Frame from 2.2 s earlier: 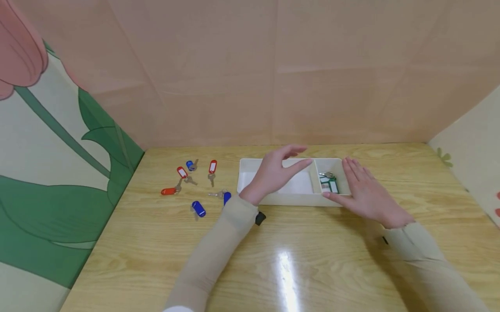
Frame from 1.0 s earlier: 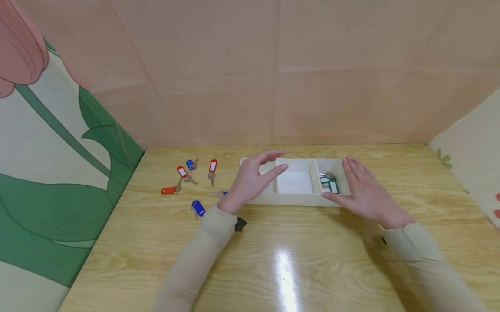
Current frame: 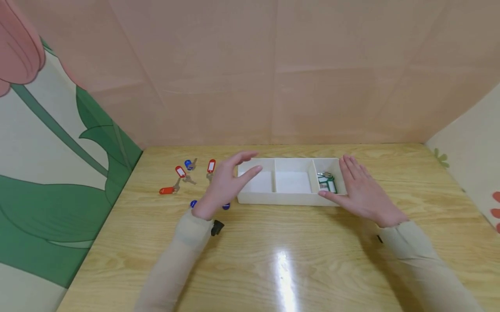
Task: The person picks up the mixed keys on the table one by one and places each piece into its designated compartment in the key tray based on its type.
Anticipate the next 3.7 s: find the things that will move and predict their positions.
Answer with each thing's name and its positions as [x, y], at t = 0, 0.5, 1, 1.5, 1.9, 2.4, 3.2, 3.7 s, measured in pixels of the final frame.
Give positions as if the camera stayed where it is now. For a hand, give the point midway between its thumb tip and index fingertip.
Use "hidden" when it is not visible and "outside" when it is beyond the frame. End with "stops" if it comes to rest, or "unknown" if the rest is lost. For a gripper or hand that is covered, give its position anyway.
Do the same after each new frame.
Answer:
left hand: [269, 160] [257, 163] [246, 166] [239, 172] [236, 178] [233, 184] [230, 193] [230, 194]

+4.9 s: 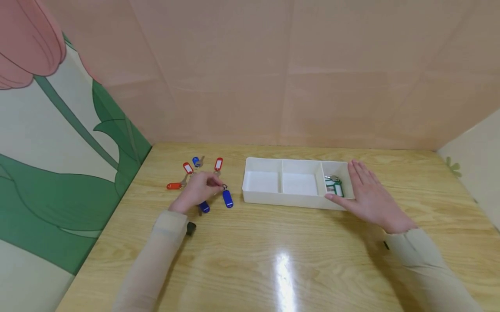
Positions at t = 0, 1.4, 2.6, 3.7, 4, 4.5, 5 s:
key with blue tag: [227, 197] [230, 189] [231, 177] [233, 170] [237, 173] [247, 174] [258, 178]
left hand: [233, 187] [235, 180] [234, 170] [236, 165] [239, 165] [249, 167] [262, 171]

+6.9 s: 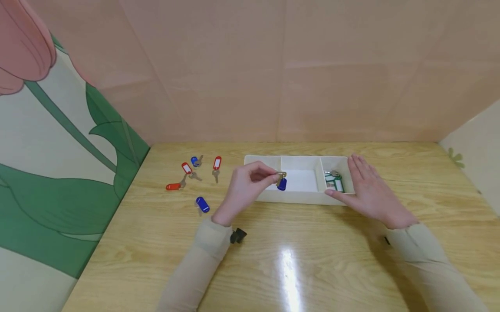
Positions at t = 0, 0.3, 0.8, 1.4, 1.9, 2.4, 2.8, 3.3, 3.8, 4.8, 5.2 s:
key with blue tag: [282, 182] [285, 183] [290, 183] [295, 184] [300, 185] [305, 184] [307, 181] [304, 175] [308, 170] [307, 179] [307, 179]
left hand: [287, 177] [290, 177] [295, 178] [302, 178] [307, 179] [311, 179] [313, 176] [312, 169] [316, 163] [315, 151] [314, 151]

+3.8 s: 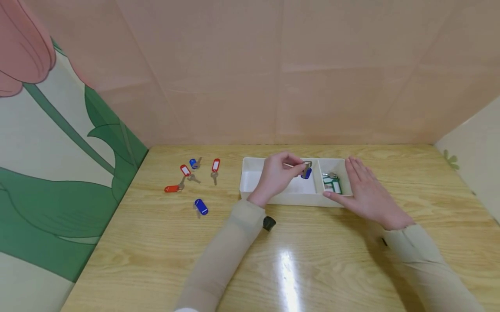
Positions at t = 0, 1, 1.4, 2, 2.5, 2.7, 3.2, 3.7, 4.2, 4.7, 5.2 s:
left hand: [314, 165] [313, 153] [312, 152] [306, 153] [296, 154] [293, 155] [287, 160] [279, 161] [270, 164] [262, 168] [257, 171]

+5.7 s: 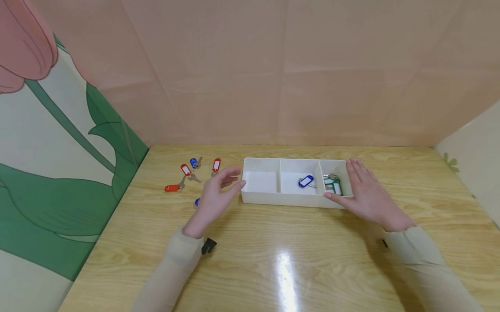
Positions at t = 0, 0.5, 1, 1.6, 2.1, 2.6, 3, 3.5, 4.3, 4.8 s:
key with blue tag: [197, 203] [197, 203] [197, 203] [197, 203] [197, 203] [197, 203] [197, 203] [200, 207] [203, 213] [208, 207]
left hand: [252, 175] [247, 177] [239, 178] [231, 180] [223, 184] [216, 187] [214, 194] [212, 200] [216, 208] [217, 208]

